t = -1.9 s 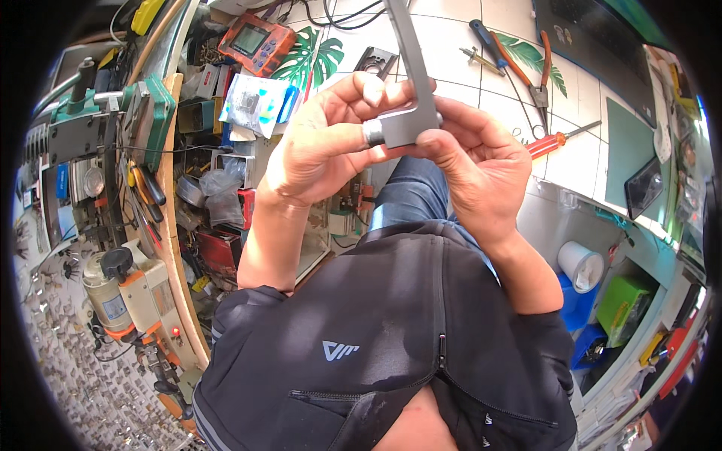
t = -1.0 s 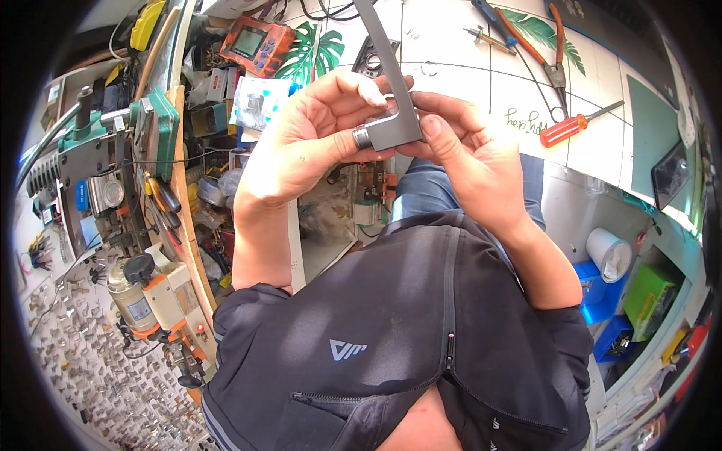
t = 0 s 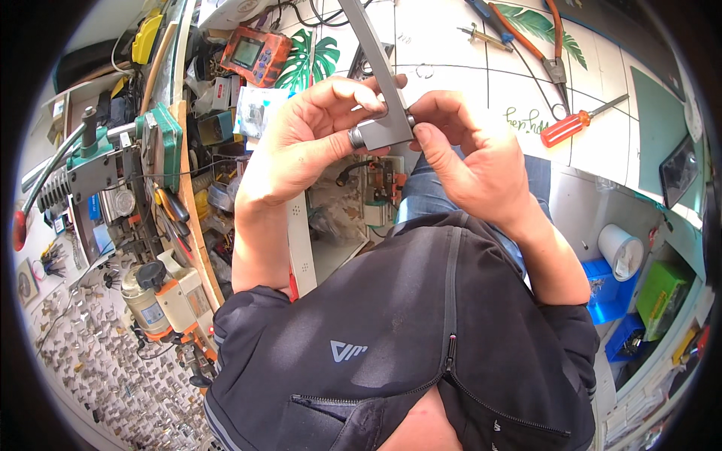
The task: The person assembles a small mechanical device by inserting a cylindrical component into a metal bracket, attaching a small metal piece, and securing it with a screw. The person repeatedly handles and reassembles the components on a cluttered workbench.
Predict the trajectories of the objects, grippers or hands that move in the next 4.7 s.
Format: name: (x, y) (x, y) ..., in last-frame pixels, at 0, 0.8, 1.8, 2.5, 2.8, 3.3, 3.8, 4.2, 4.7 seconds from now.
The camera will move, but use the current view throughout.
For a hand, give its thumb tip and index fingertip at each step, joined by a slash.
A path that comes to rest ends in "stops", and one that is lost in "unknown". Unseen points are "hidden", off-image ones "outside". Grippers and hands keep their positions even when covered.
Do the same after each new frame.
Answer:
grey metal L-shaped lever handle: (388, 88) (399, 87) (392, 99) (440, 74) (453, 62) (458, 65) stops
small round metal cap: (412, 120) (428, 130) (454, 133) hidden hidden hidden hidden hidden hidden
silver cylindrical lock insert: hidden hidden hidden hidden (471, 105) (489, 111) (486, 117) (484, 119) (483, 128)
left hand: (367, 139)/(371, 105) (375, 144)/(386, 113) (368, 149)/(361, 122) (415, 128)/(436, 87) (464, 142)/(468, 83) (467, 147)/(470, 93) (468, 152)/(469, 92) (467, 157)/(470, 98) (466, 159)/(472, 104)
right hand: (420, 133)/(414, 111) (430, 138)/(425, 123) (459, 135)/(453, 114) (456, 84)/(429, 105) (490, 82)/(441, 89) (497, 85)/(436, 108) (494, 94)/(438, 112) (501, 92)/(435, 112) (489, 101)/(446, 129)

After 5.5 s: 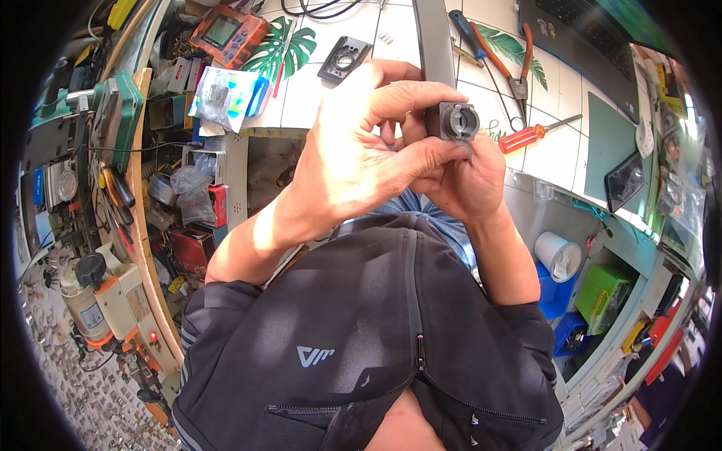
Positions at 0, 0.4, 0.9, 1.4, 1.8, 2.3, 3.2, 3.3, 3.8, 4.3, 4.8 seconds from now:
grey metal L-shaped lever handle: (440, 72) (446, 76) (445, 76) (445, 76) (447, 77) (446, 78) (446, 78) (446, 78) (438, 74) (420, 69) (417, 69)
silver cylindrical lock insert: (464, 121) (457, 125) (458, 126) (459, 127) (461, 130) (461, 129) (456, 131) (455, 132) (444, 119) (440, 114) (439, 116)
left hand: (446, 157)/(457, 100) (433, 150)/(454, 105) (429, 147)/(455, 106) (432, 149)/(455, 106) (433, 152)/(457, 108) (437, 155)/(455, 107) (442, 160)/(453, 108) (441, 161)/(452, 109) (437, 148)/(443, 94) (436, 136)/(438, 90) (432, 136)/(432, 95)
right hand: (481, 97)/(411, 124) (481, 94)/(408, 122) (480, 93)/(408, 124) (481, 91)/(405, 122) (482, 92)/(406, 123) (483, 95)/(407, 121) (483, 96)/(409, 123) (482, 97)/(409, 124) (475, 100)/(423, 114) (494, 118)/(481, 97) (506, 115)/(479, 90)

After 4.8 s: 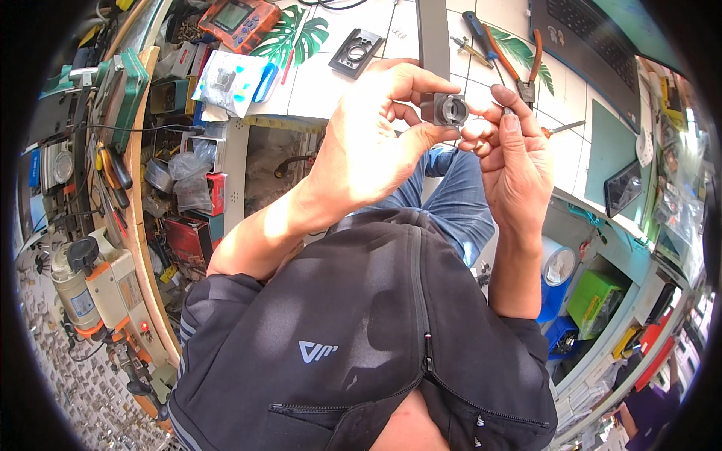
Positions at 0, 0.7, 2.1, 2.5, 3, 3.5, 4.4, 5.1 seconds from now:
grey metal L-shaped lever handle: (435, 63) (430, 65) (459, 78) (451, 81) (434, 82) (431, 80) (428, 42) (435, 50)
small round metal cap: (508, 112) (506, 116) (498, 123) (491, 127) (455, 130) (448, 118) (450, 106) (454, 105)
silver cylindrical lock insert: (453, 110) (453, 117) (424, 108) hidden hidden hidden hidden hidden
left hand: (445, 130)/(448, 90) (444, 135)/(448, 101) (434, 121)/(448, 89) (391, 73)/(437, 81) (377, 63)/(416, 78) (377, 60)/(413, 78) (387, 14)/(439, 28) (391, 21)/(434, 36)
right hand: (517, 115)/(492, 89) (512, 122)/(491, 94) (494, 138)/(502, 110) (489, 141)/(496, 115) (449, 142)/(468, 123) (440, 131)/(451, 112) (437, 121)/(466, 103) (439, 119)/(468, 102)

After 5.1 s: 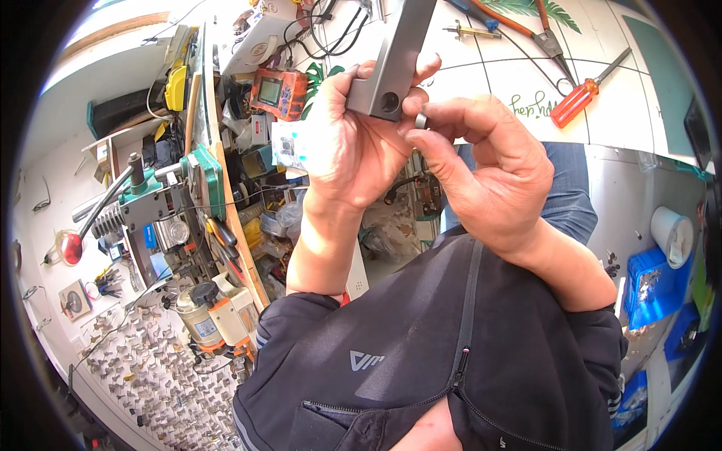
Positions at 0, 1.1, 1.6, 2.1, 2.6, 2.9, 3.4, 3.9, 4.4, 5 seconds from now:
grey metal L-shaped lever handle: (397, 68) (409, 67) (444, 48) (438, 45) (467, 36) (466, 31) (483, 23) (465, 29) (486, 24) (503, 23)
small round metal cap: (421, 121) (476, 98) hidden hidden hidden hidden hidden hidden hidden hidden
silver cylindrical lock insert: hidden hidden hidden (435, 102) (449, 104) (447, 100) (457, 98) (463, 98) (446, 109) (444, 128)
left hand: (345, 67)/(382, 59) (371, 70)/(415, 56) (415, 79)/(441, 79) (417, 78)/(447, 69) (418, 78)/(464, 64) (415, 80)/(463, 68) (424, 78)/(458, 72) (432, 76)/(461, 70) (410, 88)/(445, 77) (406, 100)/(446, 92)
right hand: (417, 140)/(430, 110) (478, 104)/(478, 88) (444, 72)/(462, 56) (451, 61)/(468, 54) (473, 48)/(487, 43) (473, 42)/(486, 38) (493, 26)/(499, 29) (481, 36)/(488, 38) (521, 19)/(495, 34) (550, 17)/(502, 29)

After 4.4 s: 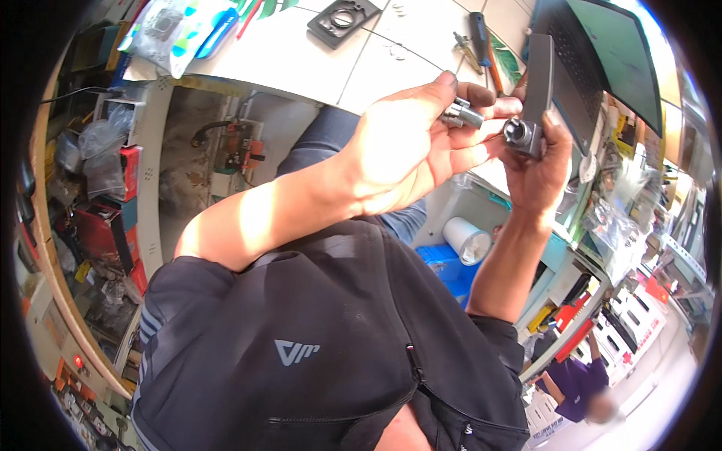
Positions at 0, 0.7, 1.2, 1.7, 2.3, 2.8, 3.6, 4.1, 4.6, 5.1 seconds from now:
grey metal L-shaped lever handle: (537, 96) (559, 119) (503, 81) (474, 70) (468, 65) (473, 78) stops
silver cylindrical lock insert: (463, 115) (482, 143) (418, 94) (425, 98) (429, 99) (438, 103) (444, 105) (449, 111) (458, 114) (468, 117)
left hand: (443, 69)/(488, 96) (463, 89)/(511, 125) (390, 52)/(436, 72) (446, 103)/(465, 95) (454, 108)/(463, 99) (409, 66)/(456, 81) (422, 72)/(472, 80) (442, 75)/(484, 79) (459, 133)/(461, 91) (455, 127)/(464, 94)
right hand: (553, 113)/(516, 91) (578, 141)/(537, 104) (496, 92)/(475, 90) (459, 89)/(456, 93) (467, 85)/(478, 78) (428, 121)/(449, 96) (440, 121)/(458, 95) (444, 127)/(460, 100) (454, 132)/(465, 105) (458, 134)/(473, 107)

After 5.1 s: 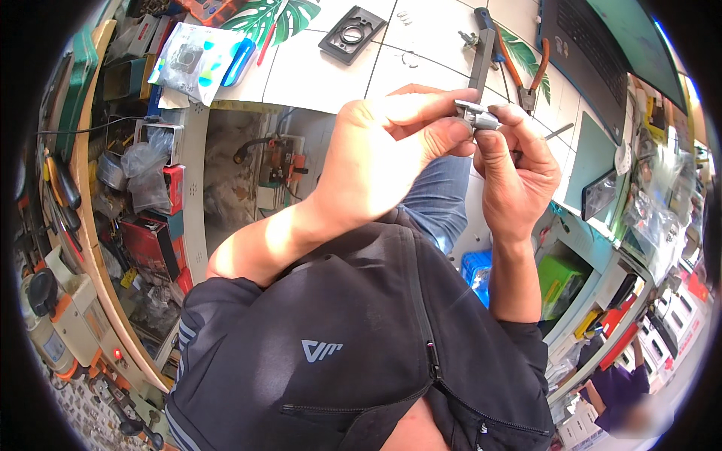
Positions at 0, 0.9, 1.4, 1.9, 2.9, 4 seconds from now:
silver cylindrical lock insert: (479, 116) (460, 112) (466, 119) (463, 118) (458, 118) (448, 124)
left hand: (463, 128)/(472, 94) (439, 108)/(464, 95) (447, 121)/(463, 101) (444, 121)/(456, 104) (443, 127)/(453, 100) (438, 131)/(447, 105)
right hand: (474, 135)/(486, 106) (467, 132)/(477, 105) (463, 137)/(470, 109) (460, 136)/(472, 108) (462, 138)/(474, 109) (471, 149)/(465, 123)

